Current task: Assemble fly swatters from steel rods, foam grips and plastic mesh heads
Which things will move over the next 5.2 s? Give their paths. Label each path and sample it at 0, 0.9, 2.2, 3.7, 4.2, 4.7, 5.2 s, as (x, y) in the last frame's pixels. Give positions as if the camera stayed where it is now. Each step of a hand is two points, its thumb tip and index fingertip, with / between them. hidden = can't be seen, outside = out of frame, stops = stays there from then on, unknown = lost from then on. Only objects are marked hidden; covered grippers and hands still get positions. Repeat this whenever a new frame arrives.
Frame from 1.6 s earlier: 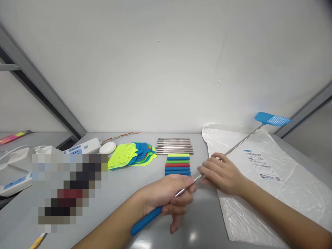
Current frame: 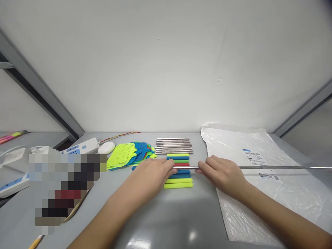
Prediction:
blue fly swatter: (244, 167) (228, 166) (225, 171) (228, 157) (231, 168) (238, 176) (213, 163)
left hand: (177, 170)/(169, 177) (113, 165)/(110, 168) (121, 131)/(139, 148) (147, 161)/(146, 170) (149, 145)/(159, 158) (172, 157)/(179, 172) (159, 166)/(158, 175)
right hand: (200, 169)/(205, 168) (209, 166)/(209, 165) (211, 171)/(209, 168) (215, 160)/(219, 159) (208, 170)/(215, 171) (199, 181)/(209, 184) (209, 167)/(213, 167)

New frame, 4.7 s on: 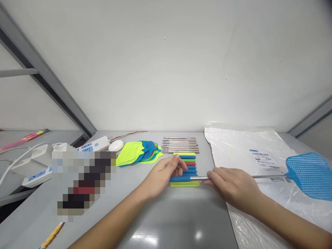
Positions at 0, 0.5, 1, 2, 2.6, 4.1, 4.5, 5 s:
blue fly swatter: (249, 177) (221, 163) (223, 176) (202, 168) (202, 172) (186, 141) (191, 149) (202, 134)
left hand: (179, 155)/(186, 170) (167, 164)/(165, 172) (181, 164)/(183, 175) (167, 157)/(165, 168) (174, 154)/(177, 164) (158, 149)/(162, 146) (162, 150)/(166, 147) (180, 134)/(178, 126)
right hand: (207, 180)/(217, 184) (217, 166)/(221, 167) (210, 179)/(216, 182) (225, 150)/(226, 149) (220, 153)/(220, 152) (222, 158)/(222, 149) (220, 161)/(213, 151) (232, 149)/(218, 138)

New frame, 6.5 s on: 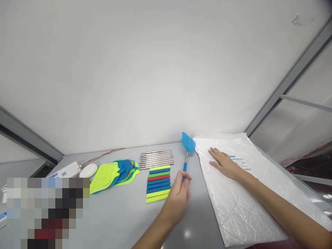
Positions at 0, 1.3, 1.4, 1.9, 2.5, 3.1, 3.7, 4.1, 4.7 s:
blue fly swatter: (186, 159) (186, 169) (185, 168) (185, 165) stops
lime green mesh swatter head: (105, 176) (105, 176) (107, 174) (103, 179) (105, 182) (93, 175) (118, 216) (114, 217) (111, 217)
steel rod: hidden hidden hidden hidden hidden hidden hidden (155, 154) (151, 145)
left hand: (187, 178)/(190, 182) (105, 190)/(107, 178) (105, 186)/(104, 174) (114, 183)/(115, 169) (112, 185)/(114, 174) (91, 203)/(91, 194) (126, 236)/(135, 224) (129, 223)/(136, 218) (129, 220)/(135, 219)
right hand: (211, 162)/(207, 151) (183, 165)/(185, 164) (182, 166)/(185, 164) (174, 195)/(174, 192) (169, 201)/(168, 199) (169, 202)/(167, 201) (162, 164)/(161, 166) (149, 152)/(149, 149) (150, 147)/(151, 143)

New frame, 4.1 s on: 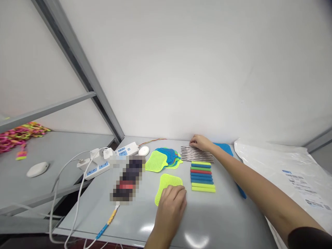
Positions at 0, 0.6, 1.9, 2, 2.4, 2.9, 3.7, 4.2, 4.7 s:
steel rod: (195, 147) (194, 138) (253, 207) (254, 207) (263, 206) (271, 218) (263, 170) (257, 173) (240, 180)
lime green foam grip: (203, 190) (203, 190) (207, 191) (207, 187) (215, 197) (214, 191) (220, 191) (221, 189) (223, 190)
left hand: (182, 197)/(188, 194) (182, 194)/(186, 195) (197, 194)/(200, 192) (199, 194)/(201, 190) (218, 202)/(223, 195) (219, 195)/(221, 199) (236, 188)/(223, 193) (236, 187)/(222, 191) (236, 188)/(229, 197)
right hand: (190, 144)/(189, 142) (193, 139)/(193, 136) (260, 192)/(255, 189) (259, 192)/(256, 189) (270, 200)/(270, 195) (270, 207)/(265, 211) (281, 159)/(269, 175) (265, 160)/(258, 178) (238, 172)/(233, 185)

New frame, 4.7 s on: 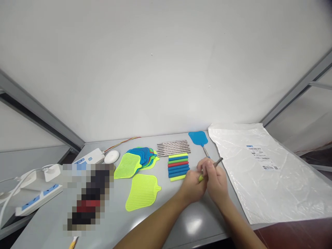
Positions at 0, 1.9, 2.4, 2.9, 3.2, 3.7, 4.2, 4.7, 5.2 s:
steel rod: (212, 169) hidden hidden (211, 173) (207, 170) (205, 164) (207, 169) (184, 192) (176, 191)
lime green foam grip: (199, 180) hidden hidden hidden hidden hidden (210, 183) (198, 192) (191, 185)
right hand: (208, 162)/(205, 176) (208, 173)/(211, 188) (206, 171)/(208, 184) (206, 173)/(202, 177) (204, 176)/(199, 172) (205, 177)/(199, 172) (208, 182)/(202, 176) (196, 198)/(190, 191) (185, 189)/(183, 191)

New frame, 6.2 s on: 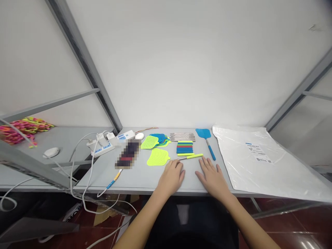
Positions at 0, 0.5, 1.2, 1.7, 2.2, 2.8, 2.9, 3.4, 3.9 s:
lime green mesh swatter head: (158, 157) (158, 157) (158, 157) (158, 157) (158, 157) (163, 161) (164, 162) (160, 167) (160, 169)
left hand: (184, 171)/(184, 168) (186, 177)/(184, 166) (185, 176)/(182, 167) (176, 166)/(177, 161) (171, 145)/(173, 146) (170, 161)/(171, 160) (171, 161)/(172, 161) (173, 163)/(173, 159) (172, 166)/(173, 158)
right hand: (197, 172)/(199, 159) (198, 172)/(203, 159) (199, 172)/(204, 159) (199, 171)/(203, 160) (179, 158)/(178, 156) (177, 158)/(176, 159) (176, 158)/(175, 159) (179, 161)/(174, 159) (179, 163)/(176, 164)

